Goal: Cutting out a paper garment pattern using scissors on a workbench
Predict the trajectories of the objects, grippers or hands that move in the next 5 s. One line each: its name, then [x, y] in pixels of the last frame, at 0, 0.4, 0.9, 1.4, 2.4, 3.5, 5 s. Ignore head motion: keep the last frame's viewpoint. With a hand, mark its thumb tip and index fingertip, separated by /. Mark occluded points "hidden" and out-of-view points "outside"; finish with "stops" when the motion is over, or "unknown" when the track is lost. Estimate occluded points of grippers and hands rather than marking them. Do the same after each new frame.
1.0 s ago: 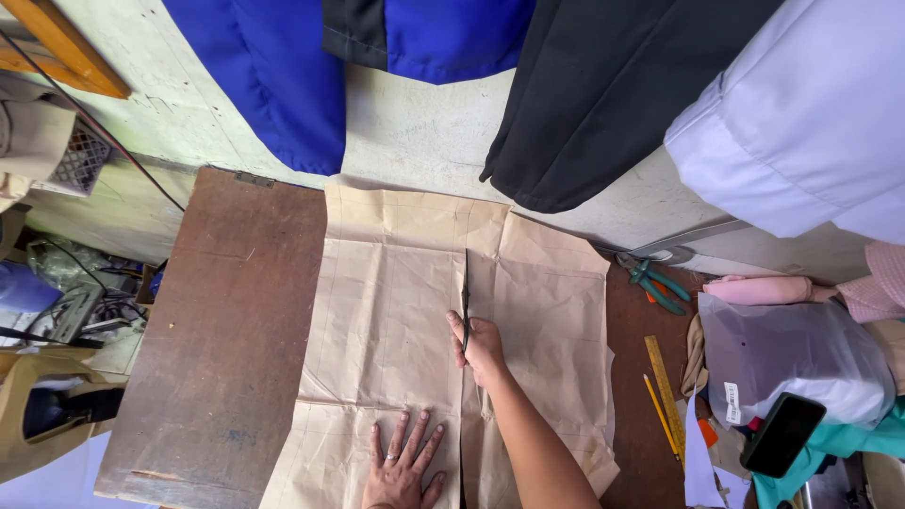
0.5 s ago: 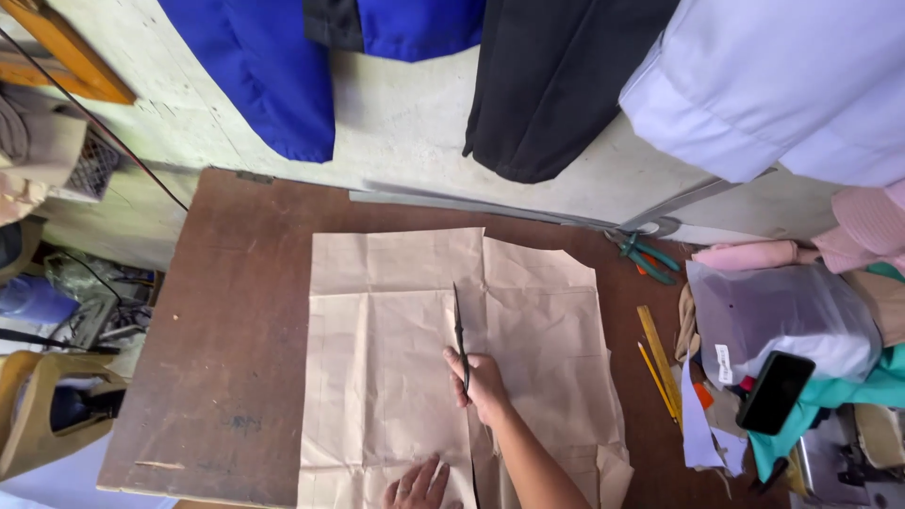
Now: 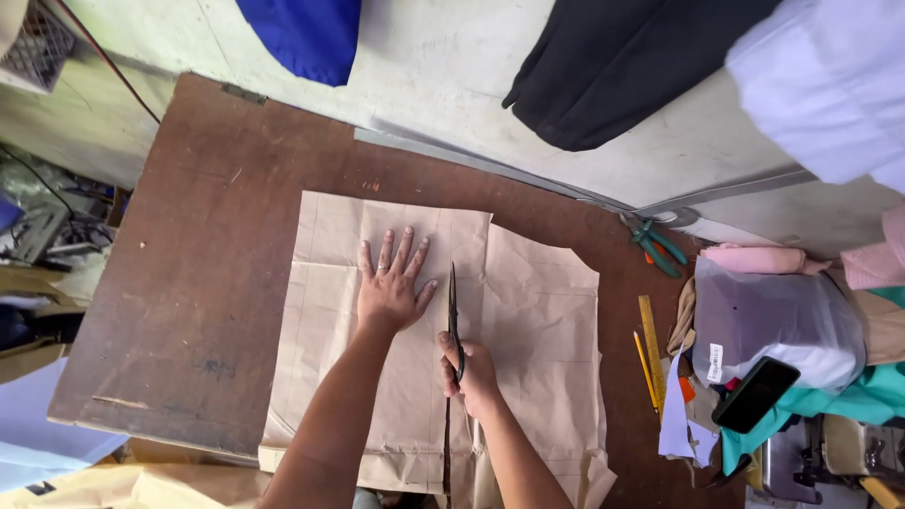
black scissors: [454, 325] [450, 311] [449, 310] [449, 291] [444, 285] [444, 271] hidden
long brown paper pattern piece: [361, 375] [361, 375] [361, 375] [361, 375] [361, 375] [361, 375] [331, 351]
left hand: [437, 282]/[425, 239] [437, 284]/[427, 240] [436, 287]/[427, 241] [436, 286]/[428, 241] [434, 285]/[428, 241] [423, 279]/[427, 243] [370, 384]/[353, 328]
right hand: [441, 332]/[446, 366] [429, 320]/[433, 349] [427, 323]/[435, 350] [430, 301]/[436, 329] [423, 291]/[429, 319] [425, 274]/[426, 299] unknown

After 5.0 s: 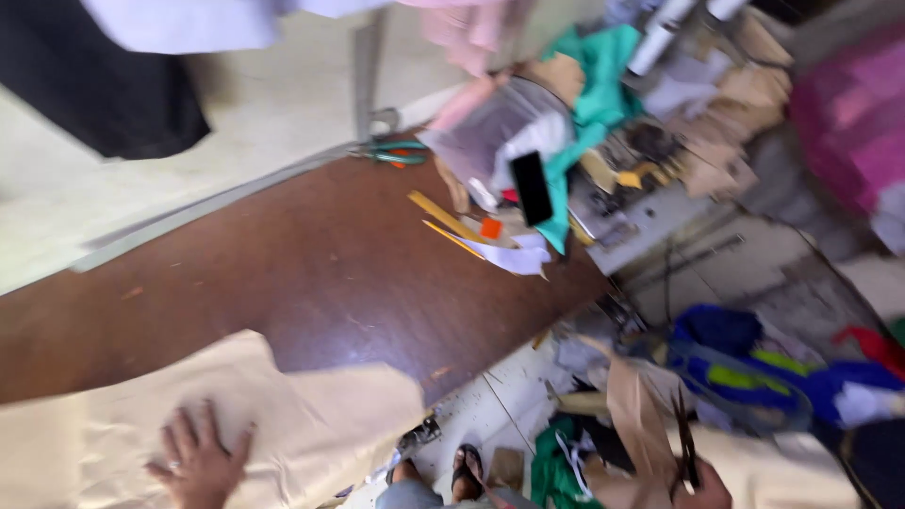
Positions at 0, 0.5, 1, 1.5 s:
black scissors: hidden [692, 435] [529, 432] [490, 305]
long brown paper pattern piece: [177, 431] [270, 284] stops
brown paper offcut: hidden [623, 407] [430, 293] [348, 347]
left hand: [252, 426]/[203, 400] [307, 332]/[283, 321] [366, 334]/[401, 326] [295, 432]/[297, 421]

